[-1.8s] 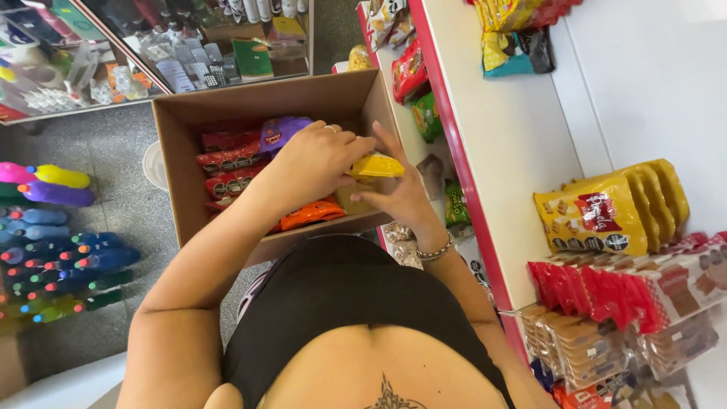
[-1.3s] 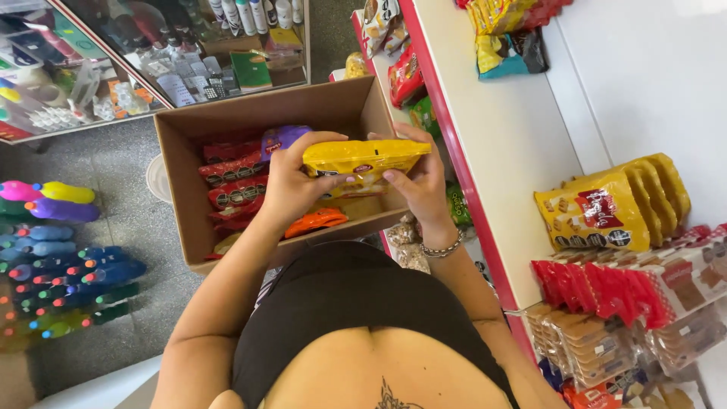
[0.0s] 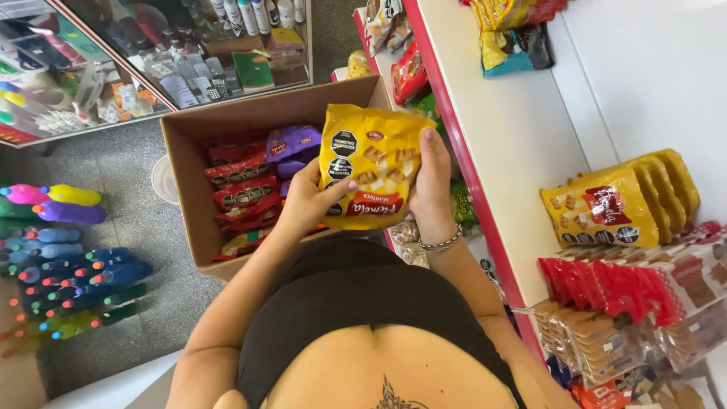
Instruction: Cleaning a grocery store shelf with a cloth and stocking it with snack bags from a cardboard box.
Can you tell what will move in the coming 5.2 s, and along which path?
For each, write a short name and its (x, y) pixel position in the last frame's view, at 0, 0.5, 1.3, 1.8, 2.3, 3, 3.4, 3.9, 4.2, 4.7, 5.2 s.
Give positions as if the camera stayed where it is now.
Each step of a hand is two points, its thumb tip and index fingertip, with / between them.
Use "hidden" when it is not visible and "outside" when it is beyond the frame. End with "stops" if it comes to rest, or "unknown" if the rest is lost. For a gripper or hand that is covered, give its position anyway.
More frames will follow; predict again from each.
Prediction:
yellow Pamela cookie bag: (370, 167) (367, 173) (346, 175) (331, 151) (352, 145) (355, 192) (395, 197) (557, 211) (573, 211) (569, 208) (579, 217)
left hand: (360, 184)/(348, 168) (365, 207)/(352, 170) (324, 161)/(322, 162) (275, 159)/(283, 150) (288, 178)/(299, 176) (350, 211)/(342, 196) (396, 214)/(403, 178) (365, 183)/(371, 171) (348, 182)/(355, 174) (313, 178)/(319, 170) (279, 180)/(280, 174)
right hand: (418, 127)/(404, 126) (373, 146)/(376, 157) (390, 166)/(376, 153) (376, 147)/(369, 141) (384, 139)/(398, 139) (379, 190)/(378, 170) (450, 195)/(442, 193) (586, 218)/(583, 215) (614, 220)/(597, 227) (618, 207)/(626, 208) (439, 203)/(440, 194)

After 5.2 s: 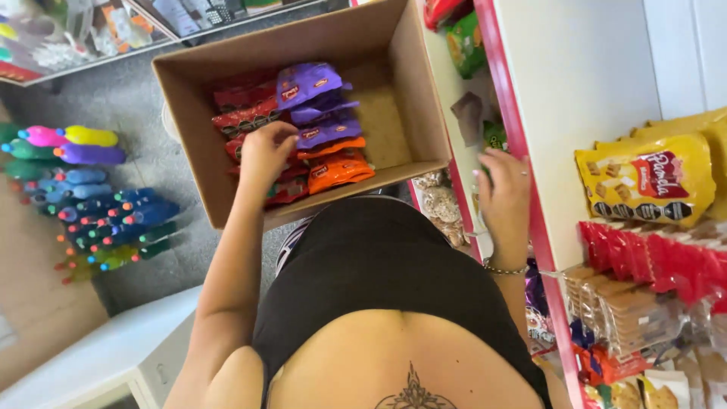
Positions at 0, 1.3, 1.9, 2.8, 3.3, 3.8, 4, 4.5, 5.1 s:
purple Pamela cookie bag: (308, 84) (312, 75) (390, 121) (369, 139) (380, 147) (372, 152) (376, 163) (378, 149) (369, 147)
left hand: (295, 138)/(296, 131) (307, 96)/(300, 82) (335, 107)/(347, 108) (373, 151)/(357, 118) (368, 148)/(365, 127) (321, 131)/(338, 142) (311, 132)/(331, 155) (382, 158)/(369, 142) (363, 152)/(352, 133)
right hand: (478, 171)/(480, 160) (415, 187)/(414, 183) (442, 131)/(431, 119) (380, 148)/(387, 97) (397, 148)/(402, 125) (431, 123)/(409, 133) (440, 121)/(428, 152) (399, 114)/(398, 104) (382, 143)/(387, 131)

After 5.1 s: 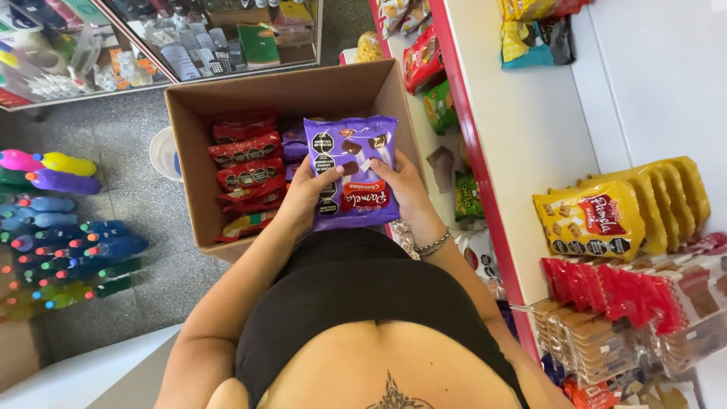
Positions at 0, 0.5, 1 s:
purple Pamela cookie bag: (352, 172) (367, 183) (377, 181)
left hand: (349, 169)/(339, 154) (356, 168)/(349, 132) (344, 161)/(353, 150)
right hand: (366, 163)/(370, 155) (400, 145)/(393, 137) (429, 131)/(418, 163)

